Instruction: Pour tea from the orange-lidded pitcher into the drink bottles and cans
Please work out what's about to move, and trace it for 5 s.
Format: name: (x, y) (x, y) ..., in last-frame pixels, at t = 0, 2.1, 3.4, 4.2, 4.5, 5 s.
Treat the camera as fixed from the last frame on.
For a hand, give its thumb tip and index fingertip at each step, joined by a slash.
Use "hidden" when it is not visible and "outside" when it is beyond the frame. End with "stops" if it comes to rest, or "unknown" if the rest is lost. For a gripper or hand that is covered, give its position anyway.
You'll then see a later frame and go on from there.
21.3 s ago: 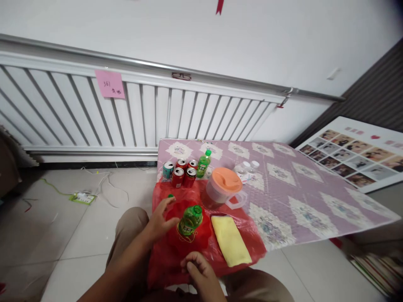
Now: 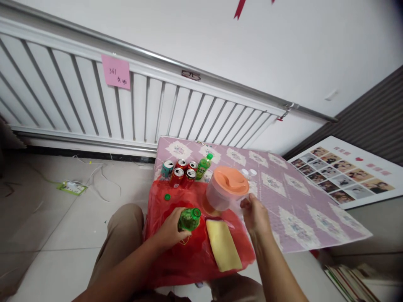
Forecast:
green bottle cap: (167, 197) (167, 197) (167, 197) (167, 198) (171, 221) (186, 274)
orange-lidded pitcher: (225, 190) (213, 188) stops
left hand: (188, 232)/(189, 211) (189, 233)/(188, 213) (181, 227)/(179, 203) (168, 200)/(170, 197) (172, 226)/(174, 216) (185, 281)/(190, 271)

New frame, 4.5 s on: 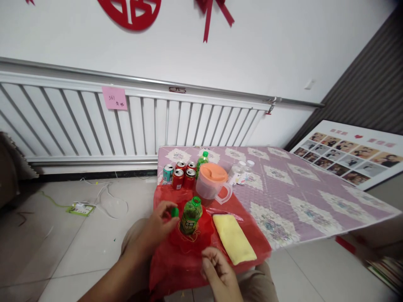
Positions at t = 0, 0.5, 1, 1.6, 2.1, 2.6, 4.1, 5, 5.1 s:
green bottle cap: (174, 212) (193, 259) (213, 212) (197, 197) stops
left hand: (175, 217)/(177, 208) (195, 268)/(198, 257) (192, 226)/(182, 199) (197, 225)/(192, 207) stops
right hand: (204, 256)/(201, 257) (197, 259)/(191, 251) (210, 214)/(211, 205) (200, 202)/(191, 193) (200, 203)/(190, 198) (195, 201)/(196, 199) (199, 205)/(198, 195) (194, 199)/(194, 193) (194, 200)/(194, 194)

